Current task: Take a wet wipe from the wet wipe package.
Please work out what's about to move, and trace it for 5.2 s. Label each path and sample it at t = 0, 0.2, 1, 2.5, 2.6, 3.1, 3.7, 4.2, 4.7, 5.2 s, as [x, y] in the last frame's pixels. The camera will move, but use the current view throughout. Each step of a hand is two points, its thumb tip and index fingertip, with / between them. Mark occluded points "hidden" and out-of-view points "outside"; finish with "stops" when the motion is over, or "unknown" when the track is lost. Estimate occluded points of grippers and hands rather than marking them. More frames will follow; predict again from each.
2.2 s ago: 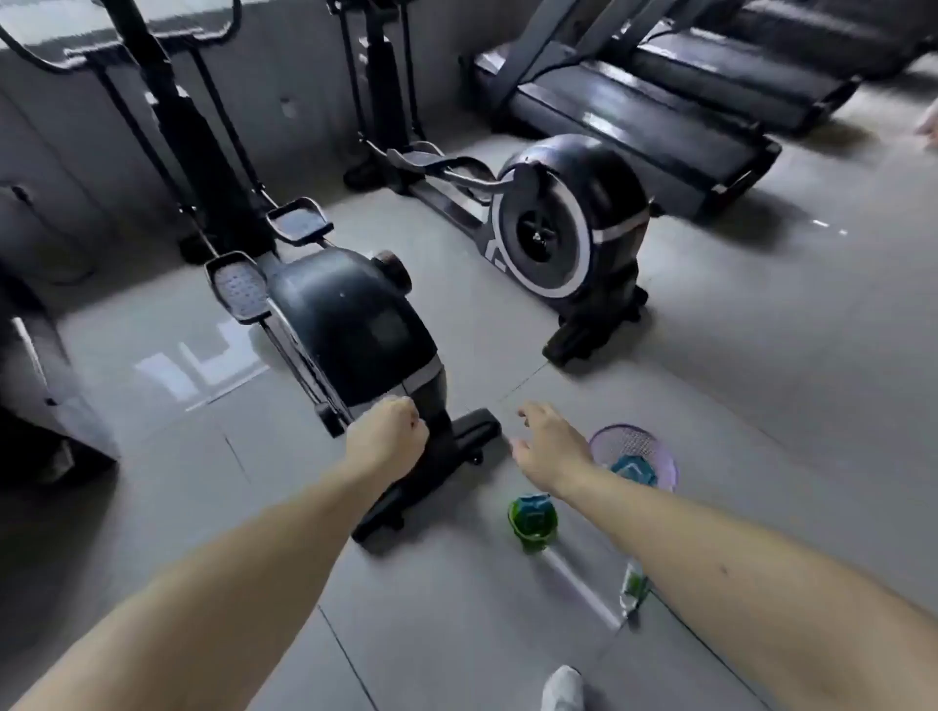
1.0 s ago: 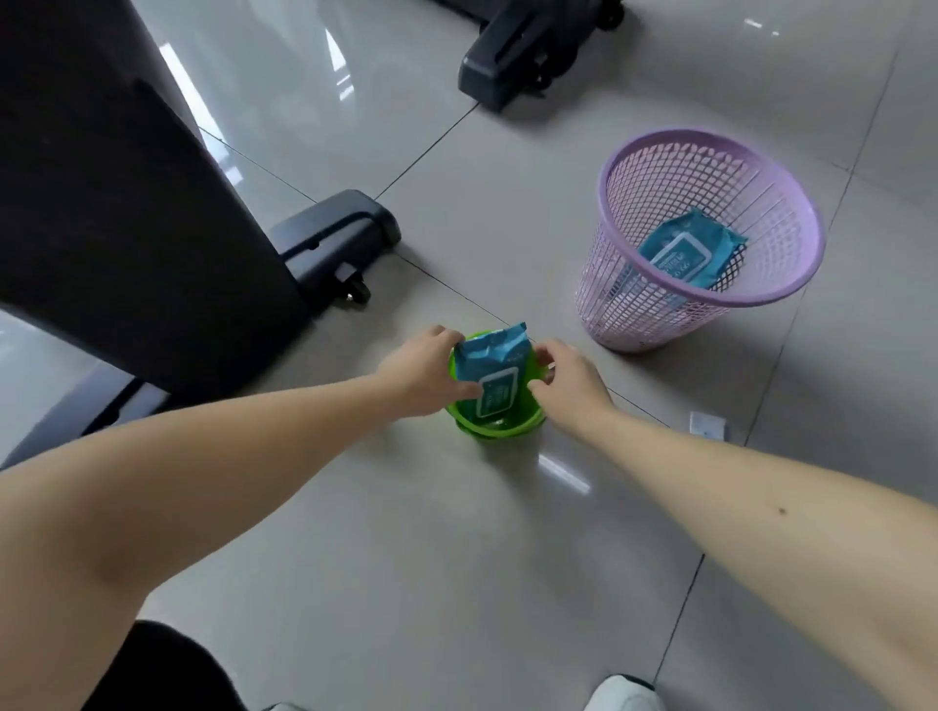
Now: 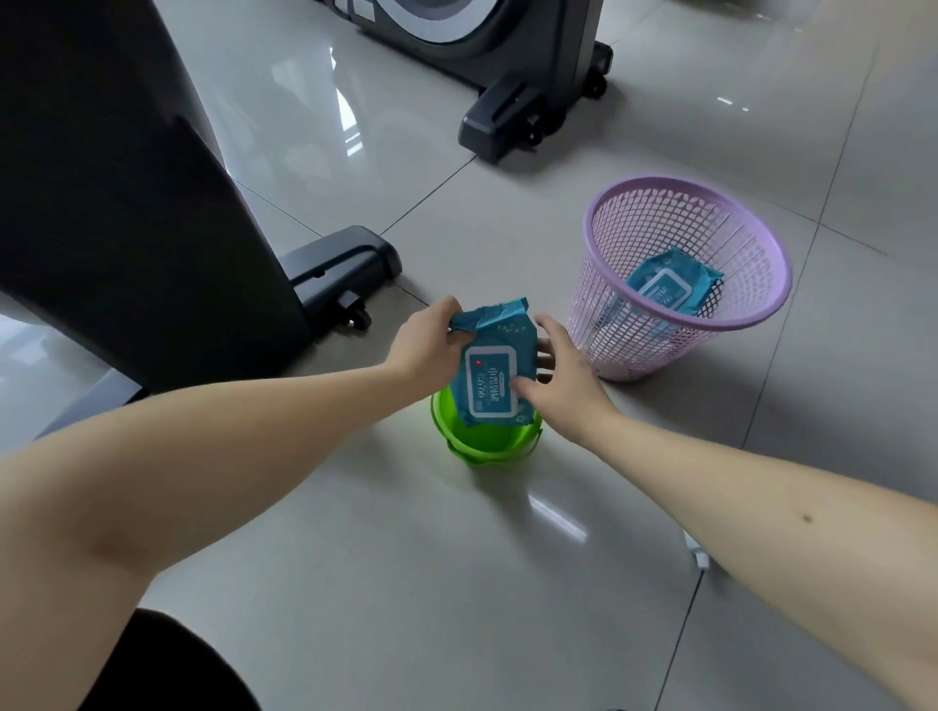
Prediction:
teal wet wipe package: [494, 367] [487, 369] [487, 374] [506, 364] [510, 363] [520, 370] [507, 372] [508, 360] [505, 363] [504, 369]
left hand: [463, 329]/[454, 332] [454, 316]/[447, 322] [481, 351]/[446, 318] [453, 340]/[458, 288] [451, 348]/[475, 301] [512, 395]/[507, 352] [496, 379]/[486, 343] [484, 373]/[483, 327] [476, 370]/[490, 326] [475, 372]/[491, 329]
right hand: [509, 378]/[533, 315] [506, 367]/[538, 298] [509, 367]/[512, 316] [507, 366]/[532, 318] [513, 362]/[536, 315] [534, 366]/[549, 319] [529, 373]/[511, 347] [523, 360]/[522, 340] [507, 372]/[513, 344] [494, 376]/[506, 364]

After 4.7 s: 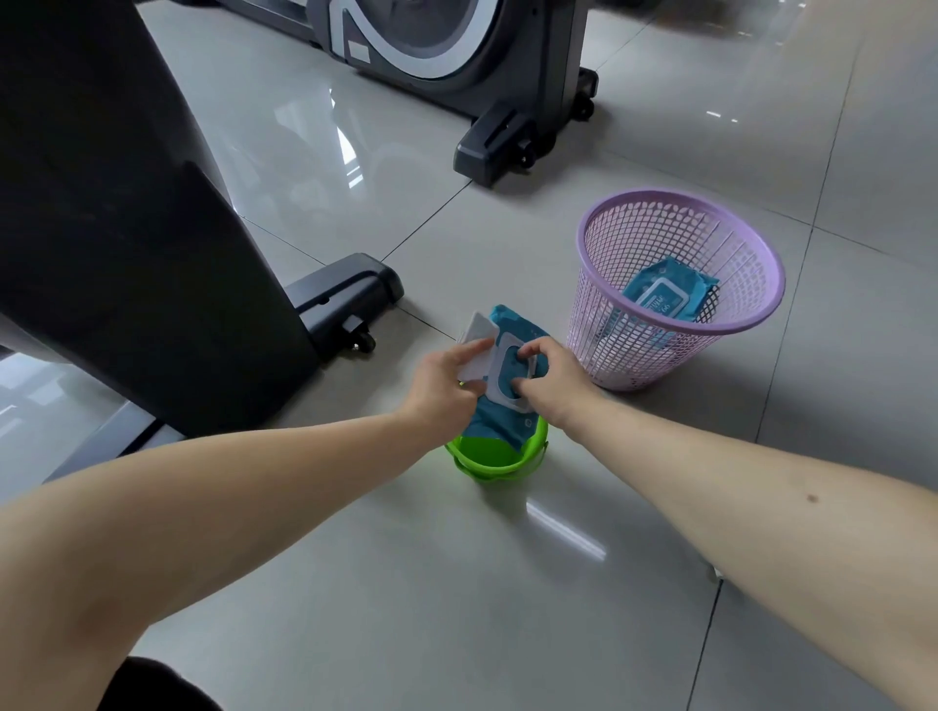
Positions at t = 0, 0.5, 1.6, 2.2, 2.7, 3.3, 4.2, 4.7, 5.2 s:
teal wet wipe package: [506, 377] [505, 382] [500, 364] [509, 363] [500, 357] [508, 356] [498, 367] [506, 359] [505, 374]
left hand: [478, 385]/[489, 341] [477, 387]/[491, 344] [470, 374]/[475, 330] [503, 373]/[489, 349] [498, 379]/[482, 353] [504, 383]/[496, 330] [497, 389]/[479, 340] [499, 378]/[494, 331] [496, 390]/[497, 346]
right hand: [509, 386]/[513, 358] [497, 390]/[507, 378] [489, 365]/[515, 369] [496, 386]/[527, 344] [503, 367]/[502, 365] [506, 364]/[498, 358] [503, 369]/[491, 370] [520, 359]/[521, 359] [517, 369]/[524, 369]

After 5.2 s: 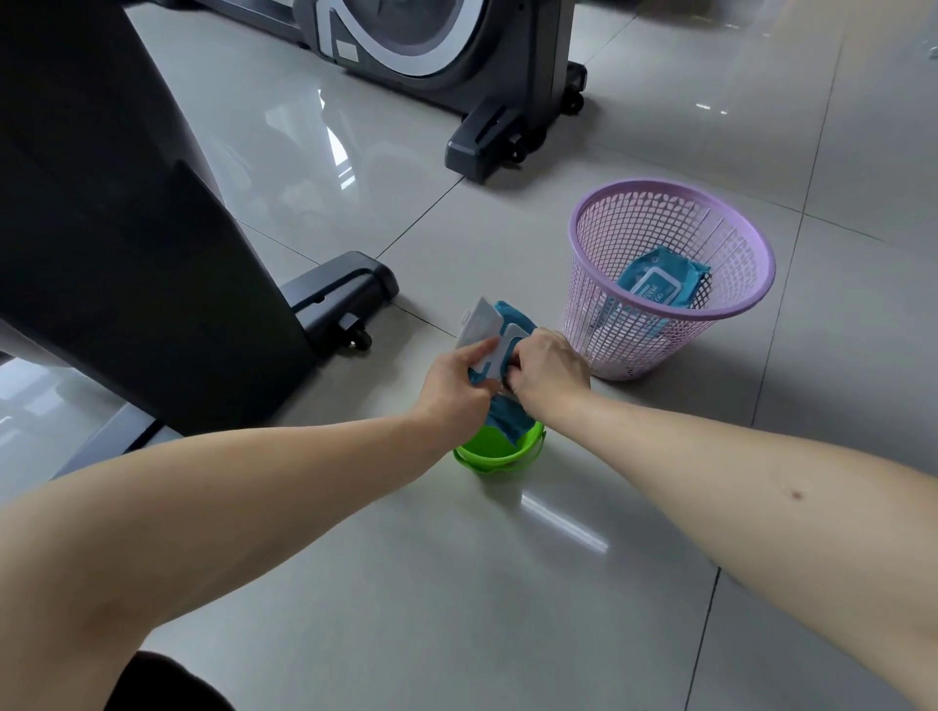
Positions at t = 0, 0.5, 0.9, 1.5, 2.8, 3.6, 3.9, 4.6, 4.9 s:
white wet wipe: hidden hidden hidden [507, 355] [511, 357] [506, 376] [518, 354] [525, 334] [535, 330]
left hand: [493, 381]/[493, 337] [492, 376]/[488, 332] [480, 375]/[487, 333] [482, 368]/[483, 324] [472, 372]/[475, 329] [469, 366]/[464, 332] [471, 371]/[469, 335] [487, 379]/[484, 341] [482, 377]/[477, 340]
right hand: [513, 359]/[521, 360] [520, 351]/[522, 342] [502, 361]/[513, 364] [519, 352]/[518, 358] [513, 325]/[520, 354] [511, 378]/[522, 337] [521, 316]/[531, 327] [553, 308]/[548, 314] [550, 283]/[547, 290]

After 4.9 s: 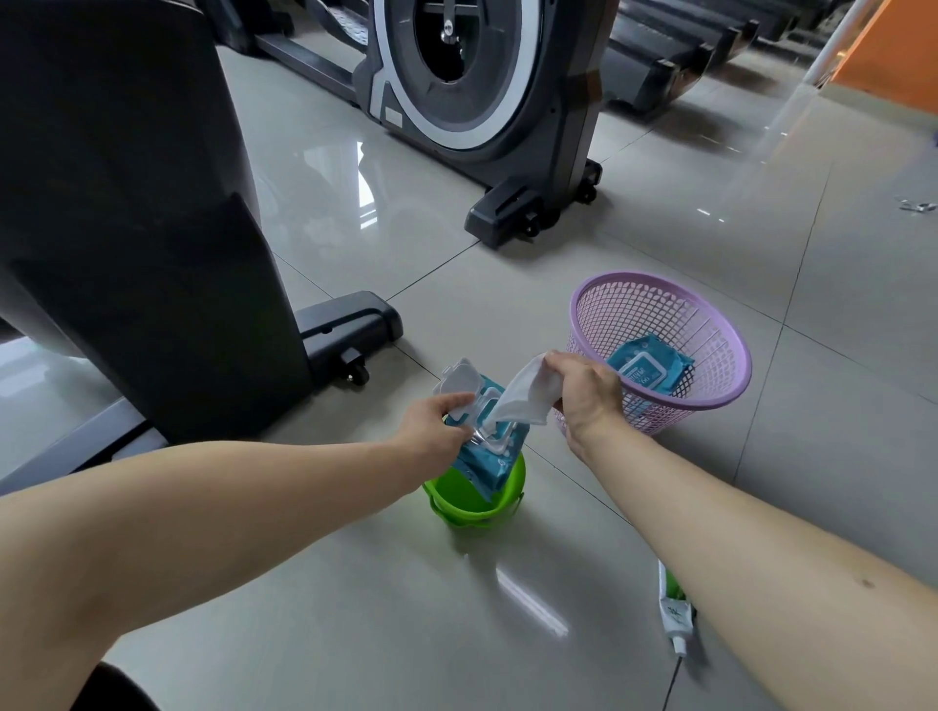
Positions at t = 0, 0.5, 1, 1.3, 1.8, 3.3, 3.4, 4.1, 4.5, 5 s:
teal wet wipe package: [485, 434] [482, 434] [488, 428] [490, 427] [493, 419] [491, 407] [492, 405] [483, 426] [482, 434] [486, 426]
white wet wipe: [528, 393] [531, 361] [531, 458] [519, 458] [527, 443] [528, 380] [529, 377] [521, 403] [528, 414] [537, 406]
left hand: [472, 429]/[472, 393] [467, 425]/[470, 393] [477, 424]/[479, 389] [478, 424]/[482, 390] [481, 420]/[485, 386] [474, 406]/[479, 370] [473, 405]/[479, 367] [472, 422]/[479, 387] stops
right hand: [548, 352]/[543, 358] [555, 295]/[554, 324] [494, 427]/[511, 425] [497, 427]/[510, 433] [522, 406]/[525, 411] [559, 334]/[555, 337] [565, 329]/[560, 332] [531, 403]/[515, 368] [523, 404]/[528, 373] [529, 392]/[525, 364]

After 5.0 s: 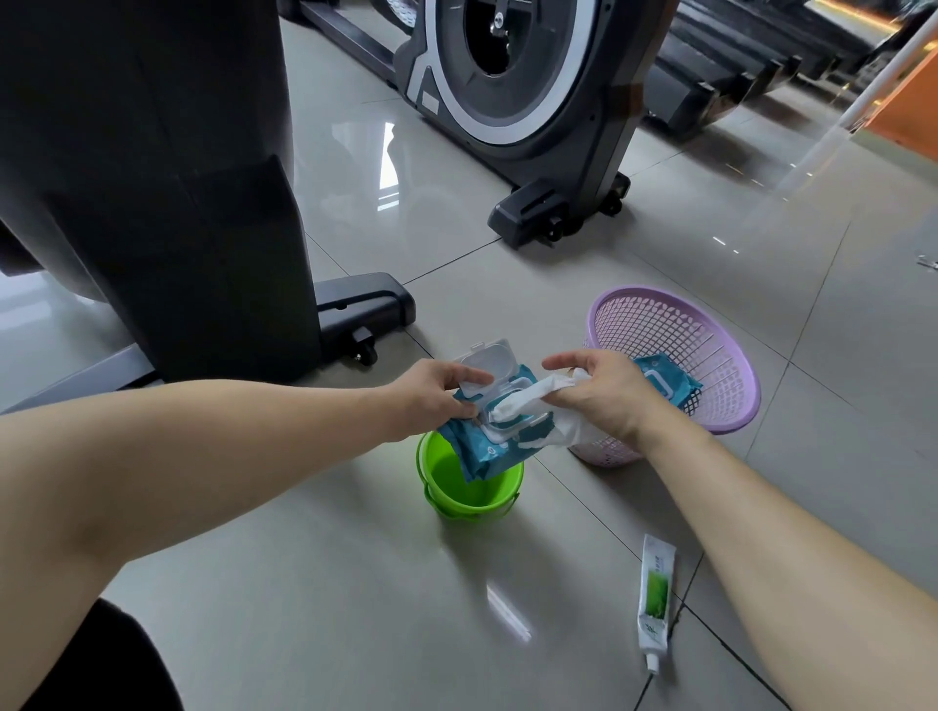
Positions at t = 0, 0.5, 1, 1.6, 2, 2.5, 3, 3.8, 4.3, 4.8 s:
teal wet wipe package: [494, 422] [489, 416] [481, 412] [495, 427] [495, 401] [494, 408] [494, 409] [497, 397] [504, 392] [503, 400]
white wet wipe: [548, 409] [563, 404] [568, 359] [602, 341] [572, 450] [541, 471] [531, 474] [530, 386] [540, 456] [545, 475]
left hand: [477, 415]/[490, 382] [465, 406]/[484, 376] [455, 406]/[472, 374] [470, 422]/[485, 386] [478, 394]/[490, 358] [481, 405]/[496, 363] [473, 407]/[500, 368] [480, 400]/[495, 356] [486, 390]/[498, 345] [487, 397]/[500, 356]
right hand: [543, 394]/[542, 366] [578, 391]/[556, 373] [590, 329]/[570, 305] [649, 293]/[638, 293] [510, 389]/[518, 383] [517, 396]/[516, 416] [511, 403]/[518, 405] [516, 390]/[515, 394] [510, 387]/[533, 397] [502, 391]/[538, 413]

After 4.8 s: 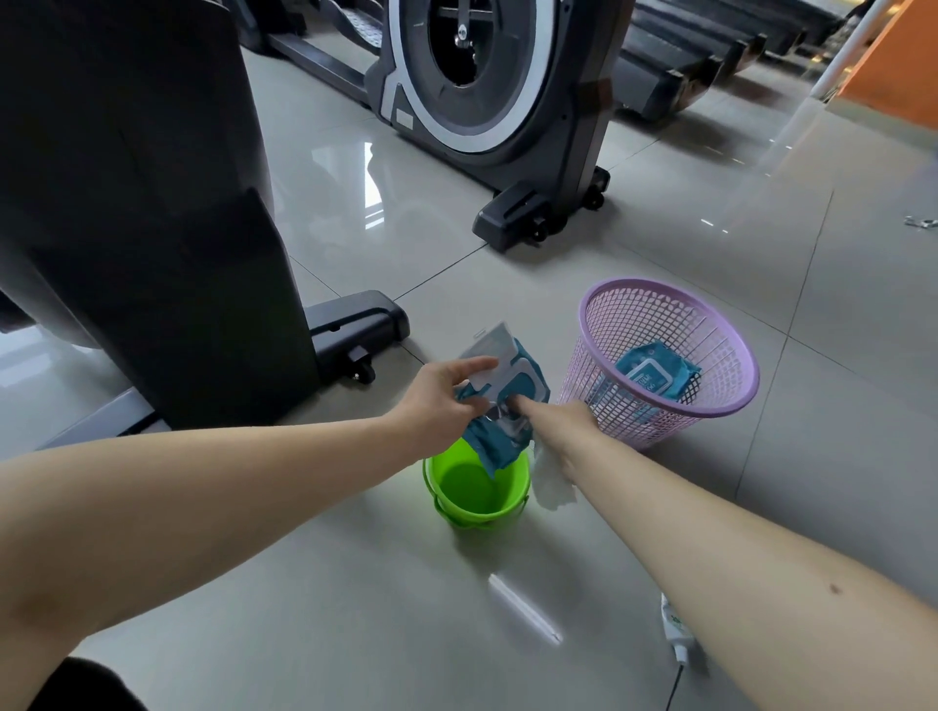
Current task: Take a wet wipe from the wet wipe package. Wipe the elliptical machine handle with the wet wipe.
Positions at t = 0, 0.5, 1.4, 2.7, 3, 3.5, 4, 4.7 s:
teal wet wipe package: [501, 405] [514, 404] [524, 409] [486, 457] [491, 448] [491, 448] [491, 448] hidden
white wet wipe: [551, 475] [554, 473] [558, 474] [546, 497] [548, 479] [539, 363] hidden hidden
left hand: [484, 403]/[493, 361] [468, 402]/[493, 375] [501, 367]/[496, 344] [450, 450]/[456, 446] [482, 419]/[479, 417] [556, 317]/[535, 330] unknown
right hand: [499, 395]/[539, 414] [504, 399]/[519, 418] [521, 385]/[550, 405] [508, 465]/[514, 462] [520, 424]/[533, 438] [561, 329]/[544, 333] unknown

